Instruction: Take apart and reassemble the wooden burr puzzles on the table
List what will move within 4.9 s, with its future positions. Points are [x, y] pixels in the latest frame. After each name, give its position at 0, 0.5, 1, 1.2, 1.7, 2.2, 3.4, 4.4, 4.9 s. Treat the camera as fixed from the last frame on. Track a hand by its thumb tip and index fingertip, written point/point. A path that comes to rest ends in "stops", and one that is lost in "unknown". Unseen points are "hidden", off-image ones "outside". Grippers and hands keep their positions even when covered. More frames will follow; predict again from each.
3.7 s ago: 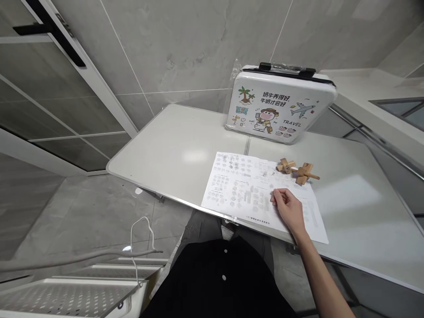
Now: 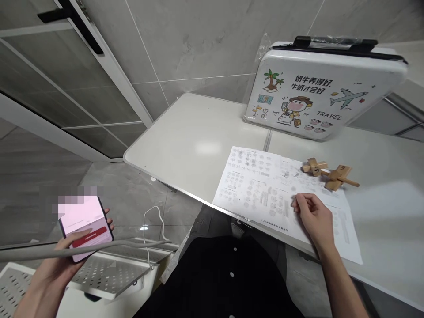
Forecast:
smartphone: [86, 226] [86, 234] [88, 235] [89, 235] [90, 236] [88, 233] hidden hidden hidden
light notched wooden puzzle block: [313, 166] [313, 166] [313, 166] [313, 166] [313, 166] [313, 166] [313, 166] [313, 166] [297, 162]
left hand: [99, 232]/[102, 213] [83, 216]/[99, 205] [83, 212]/[103, 205] [96, 219]/[107, 210] [113, 231]/[111, 213] [62, 211]/[98, 206] unknown
right hand: [297, 195]/[294, 200] [297, 195]/[295, 200] [297, 196]/[295, 200] [297, 196]/[295, 200] [297, 195]/[295, 201] [297, 195]/[294, 200] [297, 193]/[295, 199] [309, 173]/[302, 182] [302, 159]/[300, 171]

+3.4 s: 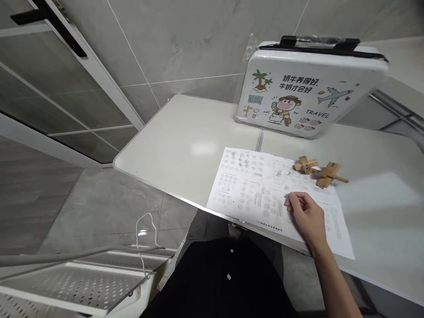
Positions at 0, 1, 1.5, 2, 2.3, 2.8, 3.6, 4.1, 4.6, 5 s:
light notched wooden puzzle block: [305, 165] [305, 165] [289, 163] [244, 179] [241, 180] [247, 171] [242, 170] [247, 169] [249, 169] [256, 170]
light notched wooden puzzle block: hidden hidden hidden hidden hidden hidden [247, 163] [267, 172] stops
right hand: [289, 194]/[288, 199] [301, 173]/[294, 182] [293, 160]/[292, 171] [247, 184]/[250, 197] [246, 185]/[243, 187] [263, 169]/[247, 165] [253, 179]/[256, 167] [269, 179]/[268, 178] [266, 178]/[268, 179] [279, 189]/[275, 185]

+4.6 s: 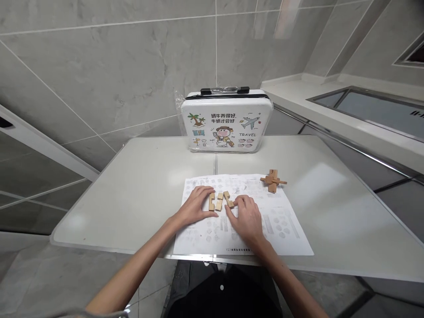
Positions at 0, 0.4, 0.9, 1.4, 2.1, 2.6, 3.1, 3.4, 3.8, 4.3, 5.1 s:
light notched wooden puzzle block: [211, 202] [217, 201] [192, 181] [187, 182] stops
light notched wooden puzzle block: [229, 200] [225, 201] [198, 180] stops
light notched wooden puzzle block: [219, 202] [220, 201] [195, 181] stops
brown slotted wooden puzzle slat: [272, 181] [272, 181] [272, 181] [272, 181] [232, 215] [229, 216] [229, 217] [229, 216] [227, 219] [227, 216] [207, 188]
brown slotted wooden puzzle slat: hidden hidden hidden hidden [228, 207] [227, 209] [230, 211] [232, 214] [227, 219] [223, 216] [220, 190]
brown slotted wooden puzzle slat: hidden hidden hidden hidden [233, 220] [230, 220] [230, 219] [231, 218] [234, 218] [232, 214] [214, 192]
left hand: [220, 219]/[218, 192] [229, 216]/[228, 192] [203, 187]/[197, 173] [213, 198]/[213, 188] [237, 238]/[238, 198] [234, 236]/[234, 205] [234, 236]/[234, 203] [234, 238]/[233, 203] [237, 242]/[238, 207] [226, 210]/[226, 217] [211, 188]/[214, 190]
right hand: [229, 206]/[232, 205] [241, 214]/[238, 211] [243, 214]/[238, 214] [281, 179]/[273, 190] [241, 212]/[251, 229] [238, 213]/[236, 214] [239, 214]/[237, 216] [239, 213]/[237, 215] [237, 215]/[237, 217] [235, 215]/[237, 207] [221, 197]/[224, 179]

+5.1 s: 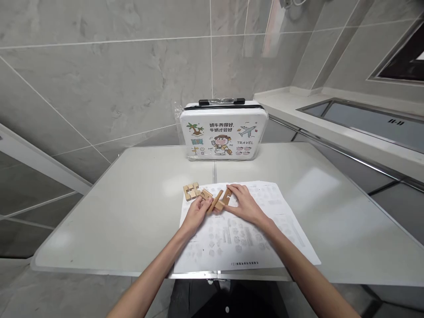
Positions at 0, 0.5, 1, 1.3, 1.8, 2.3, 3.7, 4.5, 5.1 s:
brown slotted wooden puzzle slat: [209, 197] [210, 190] [217, 196] [217, 196] [207, 188] [208, 197] hidden [185, 220] [185, 220]
brown slotted wooden puzzle slat: [226, 198] [226, 188] [226, 188] [226, 188] [226, 188] [226, 188] [217, 208] [193, 218] [193, 218]
brown slotted wooden puzzle slat: [216, 201] [216, 192] [221, 198] [222, 198] [230, 192] [228, 193] [223, 206] [201, 216] [201, 216]
left hand: [213, 197]/[216, 198] [214, 189]/[216, 194] [219, 193]/[217, 203] [220, 194]/[219, 204] [206, 186]/[205, 196] [213, 190]/[205, 198] [230, 217]/[230, 197] [176, 185]/[176, 185] [180, 186]/[180, 189]
right hand: [223, 206]/[225, 187] [221, 207]/[222, 183] [222, 208]/[221, 182] [221, 212]/[222, 184] [226, 206]/[231, 181] [224, 206]/[228, 183] [229, 200]/[227, 181] [230, 194]/[229, 194] [229, 194]/[229, 196]

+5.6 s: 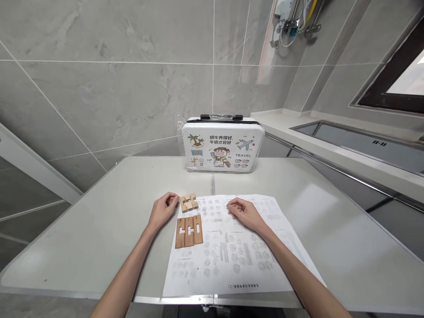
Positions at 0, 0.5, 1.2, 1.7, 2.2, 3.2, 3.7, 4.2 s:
light notched wooden puzzle block: [184, 204] [184, 204] [183, 205] [183, 202] [185, 200] [215, 213] [215, 202] [221, 201]
light notched wooden puzzle block: [194, 201] [194, 201] [194, 201] [194, 200] [195, 198] [226, 215] [228, 202] [222, 207]
light notched wooden puzzle block: [189, 203] [189, 203] [189, 203] [189, 202] [191, 199] [221, 213] stops
left hand: [179, 197]/[178, 201] [178, 196]/[178, 200] [182, 197]/[180, 195] [195, 206]/[189, 193] [199, 204]/[192, 191] [221, 225]/[217, 205] [220, 211]/[216, 191] [225, 220]/[222, 198]
right hand: [228, 205]/[228, 208] [227, 205]/[226, 208] [226, 206]/[225, 209] [227, 205]/[225, 209] [227, 204]/[225, 209] [225, 217]/[228, 212] [229, 208]/[230, 206] [227, 210]/[225, 205]

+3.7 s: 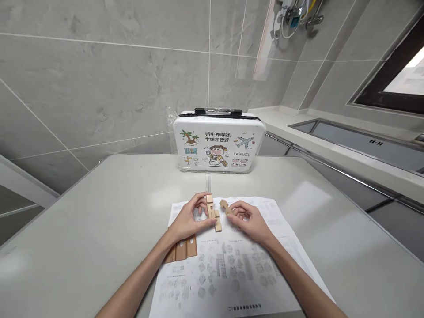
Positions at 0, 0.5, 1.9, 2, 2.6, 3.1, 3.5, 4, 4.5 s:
light notched wooden puzzle block: [211, 207] [217, 206] [211, 207] [210, 207] [216, 214] [220, 223] [220, 218] [220, 219] [249, 192]
light notched wooden puzzle block: [225, 207] [218, 213] [209, 199] [208, 199] [212, 208] [219, 216] [218, 214] hidden hidden
left hand: [217, 220]/[212, 196] [223, 229]/[218, 204] [207, 201]/[208, 197] [206, 201]/[208, 197] [214, 210]/[218, 202] [228, 241]/[226, 207] [226, 234]/[222, 205] [225, 235]/[225, 205] [214, 211]/[214, 200]
right hand: [227, 216]/[227, 213] [225, 218]/[222, 211] [217, 235]/[216, 226] [217, 234]/[216, 226] [226, 218]/[224, 210] [226, 220]/[224, 214] [227, 214]/[223, 216] [226, 216]/[231, 232] [246, 194]/[244, 200]

